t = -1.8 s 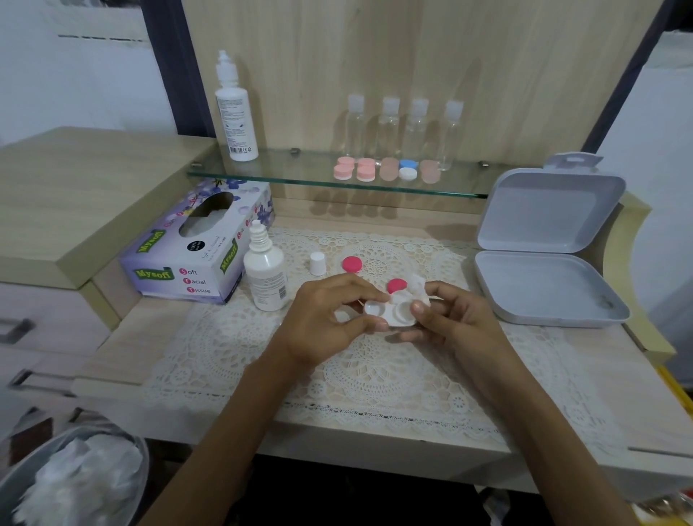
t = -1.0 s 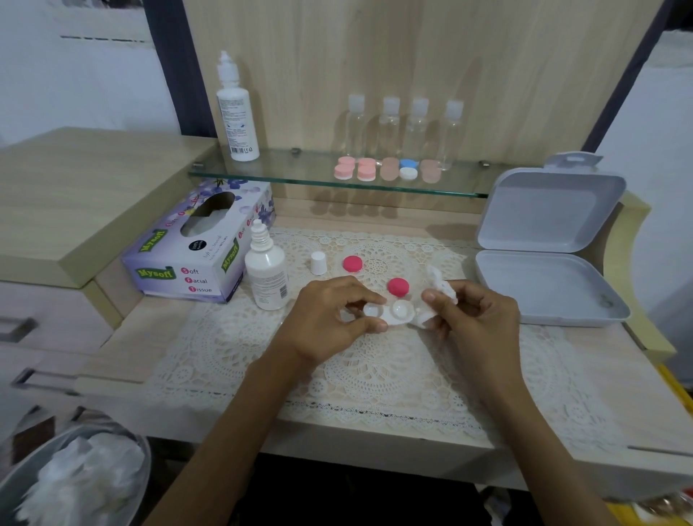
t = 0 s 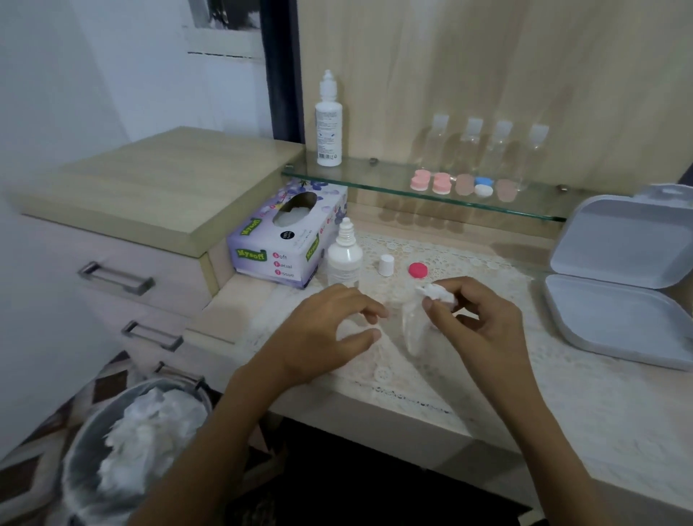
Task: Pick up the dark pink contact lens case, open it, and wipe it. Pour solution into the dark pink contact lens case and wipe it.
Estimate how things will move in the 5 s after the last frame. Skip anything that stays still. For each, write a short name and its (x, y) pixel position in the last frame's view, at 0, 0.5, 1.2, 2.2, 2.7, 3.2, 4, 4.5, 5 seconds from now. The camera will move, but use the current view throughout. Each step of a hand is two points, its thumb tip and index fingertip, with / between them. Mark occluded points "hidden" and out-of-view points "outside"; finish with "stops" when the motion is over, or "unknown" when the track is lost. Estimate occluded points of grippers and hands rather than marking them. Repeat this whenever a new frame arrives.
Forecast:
crumpled white tissue: (432, 299) (190, 354) (133, 442) hidden hidden hidden hidden hidden hidden
short white solution bottle: (344, 261) (344, 261) (344, 261) (344, 261) (344, 261) (344, 261) (344, 262) (384, 291) (387, 297)
left hand: (377, 331)/(384, 312) (141, 346)/(156, 340) (80, 453)/(92, 440) (205, 297)/(219, 289) (415, 313)/(425, 301) (446, 323)/(444, 305) (366, 281)/(347, 247) (393, 311)/(388, 269) (389, 314)/(399, 275)
right hand: (428, 303)/(424, 296) (198, 354)/(196, 347) (145, 456)/(130, 442) (230, 322)/(211, 315) (439, 313)/(435, 293) (456, 328)/(455, 310) stops

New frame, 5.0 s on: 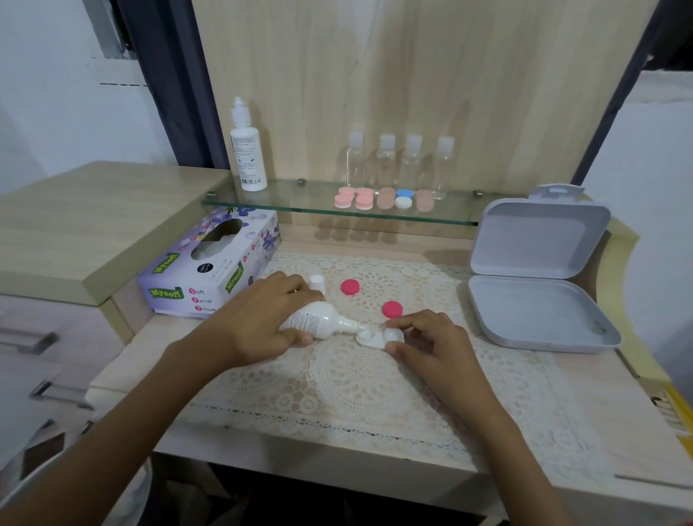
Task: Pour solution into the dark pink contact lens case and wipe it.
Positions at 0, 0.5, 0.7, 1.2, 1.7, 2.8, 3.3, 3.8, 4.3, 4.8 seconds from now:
short white solution bottle: (314, 320) (318, 316) (318, 316) (319, 316) (315, 315) (351, 317) (351, 316) (320, 305) (261, 289) (262, 292)
left hand: (315, 338)/(327, 296) (318, 332)/(332, 290) (321, 328)/(336, 287) (320, 328)/(335, 287) (322, 334)/(328, 291) (354, 320)/(362, 291) (353, 322)/(356, 296) (333, 324)/(324, 285) (281, 300)/(257, 273) (304, 284)/(302, 245)

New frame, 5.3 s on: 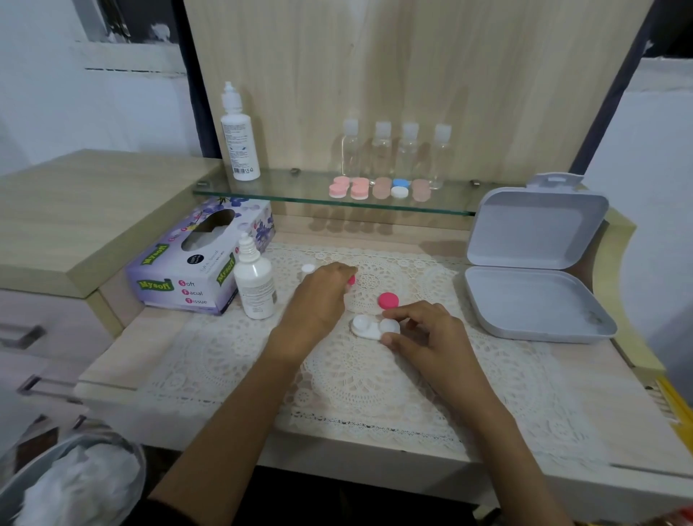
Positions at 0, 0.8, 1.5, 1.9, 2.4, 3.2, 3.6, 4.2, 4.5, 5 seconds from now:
dark pink lens case cap: (351, 280) (362, 321) stops
dark pink lens case cap: (388, 300) (388, 300) (388, 300) (388, 300) (388, 300) (388, 300) (388, 300) (391, 301) (390, 323) (386, 326)
left hand: (339, 282)/(354, 269) (373, 326)/(374, 310) (378, 331)/(370, 313) (381, 331)/(375, 304) (360, 332)/(379, 316) (366, 329)/(371, 315) stops
right hand: (381, 332)/(381, 313) (381, 333)/(380, 314) (379, 334)/(380, 315) (379, 333)/(380, 313) (381, 333)/(380, 313) (382, 335)/(379, 314) (384, 337)/(377, 316) (397, 304)/(380, 292) (396, 327)/(372, 311) (391, 331)/(369, 315)

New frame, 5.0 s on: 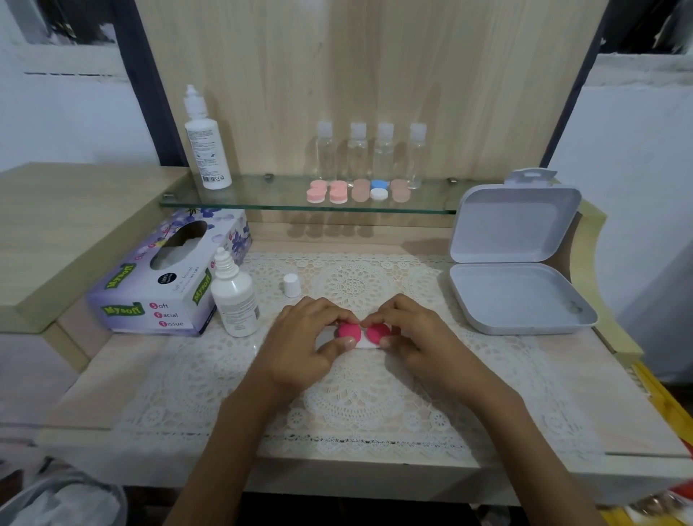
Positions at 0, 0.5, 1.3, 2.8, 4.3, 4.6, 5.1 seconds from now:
white contact lens case base: (363, 339) (363, 339) (363, 339) (363, 340) (379, 308) (410, 222) (421, 189)
dark pink lens case cap: (348, 332) (348, 332) (348, 331) (348, 332) (370, 295) (409, 209) (422, 177)
dark pink lens case cap: (377, 333) (377, 333) (377, 331) (377, 333) (390, 309) (416, 223) hidden
left hand: (357, 338)/(360, 320) (357, 338)/(359, 320) (358, 337)/(359, 320) (358, 339)/(360, 320) (354, 325)/(338, 284) stops
right hand: (381, 337)/(358, 323) (353, 347)/(366, 307) (359, 341)/(375, 325) (365, 340)/(364, 315) (378, 312)/(382, 302) (404, 219)/(417, 218) (429, 183)/(443, 184)

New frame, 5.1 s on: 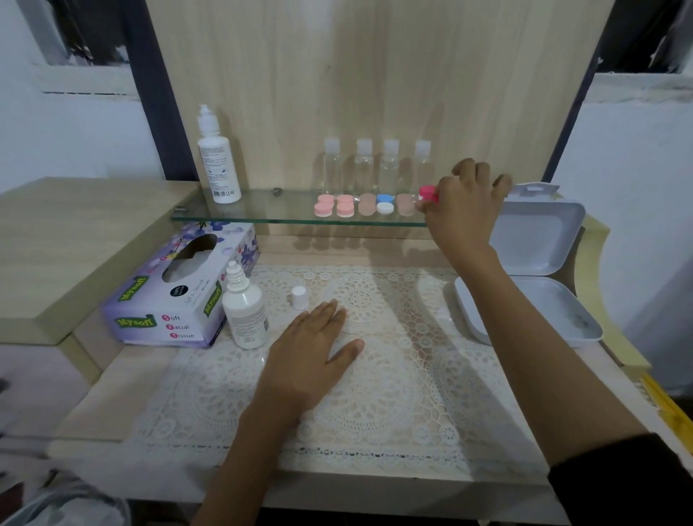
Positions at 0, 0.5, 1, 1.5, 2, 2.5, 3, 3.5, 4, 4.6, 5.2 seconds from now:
short white solution bottle: (246, 312) (246, 312) (246, 312) (246, 312) (246, 312) (248, 303) (295, 302) (301, 305) stops
small white bottle cap: (300, 297) (300, 297) (300, 297) (300, 297) (313, 299) (318, 298) (304, 241) (296, 256) (295, 265) stops
left hand: (359, 340)/(346, 296) (358, 341)/(346, 296) (362, 337)/(346, 295) (350, 331)/(344, 325) (279, 300)/(273, 269) (276, 305)/(231, 272) (319, 313)/(292, 276) (326, 319)/(299, 281) stops
right hand: (434, 198)/(448, 198) (437, 210)/(446, 212) (407, 215)/(411, 199) (331, 297)/(291, 279) (315, 303)/(301, 289) (320, 303)/(306, 289) (309, 249)/(298, 226) (303, 260)/(281, 240) (298, 272)/(282, 251) (297, 273)/(284, 251) (314, 272)/(312, 274)

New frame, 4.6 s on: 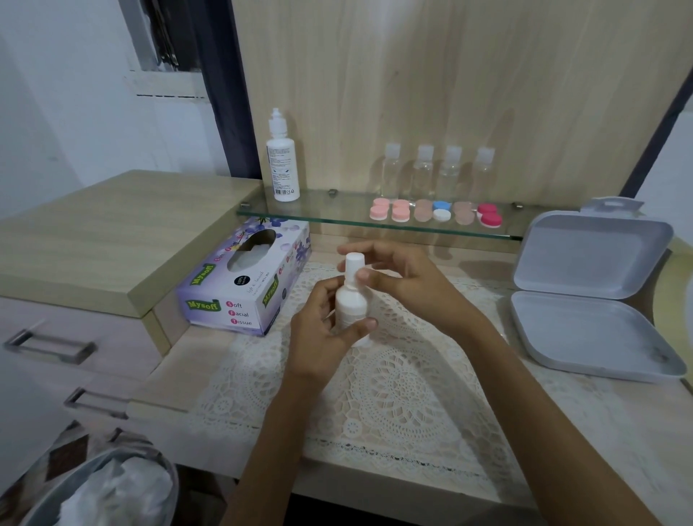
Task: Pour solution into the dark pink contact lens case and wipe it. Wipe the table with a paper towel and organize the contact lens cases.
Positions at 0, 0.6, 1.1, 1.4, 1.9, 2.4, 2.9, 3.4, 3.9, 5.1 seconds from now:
short white solution bottle: (353, 306) (353, 306) (352, 307) (352, 307) (352, 307) (336, 247) (333, 171) stops
small white bottle cap: (354, 267) (354, 267) (354, 268) (353, 268) (352, 268) (332, 206) (329, 129) (333, 135) stops
left hand: (376, 323)/(353, 282) (376, 322)/(352, 281) (375, 323)/(354, 282) (375, 324)/(352, 281) (371, 318)/(347, 279) (355, 254)/(328, 219) (347, 175)/(328, 155) (347, 178)/(330, 154) (292, 185)/(293, 172) (257, 252)/(256, 260)
right hand: (354, 273)/(342, 251) (371, 273)/(368, 276) (349, 283)/(352, 272) (362, 291)/(367, 260) (410, 347)/(418, 307) (417, 348)/(420, 305) (424, 346)/(417, 301) stops

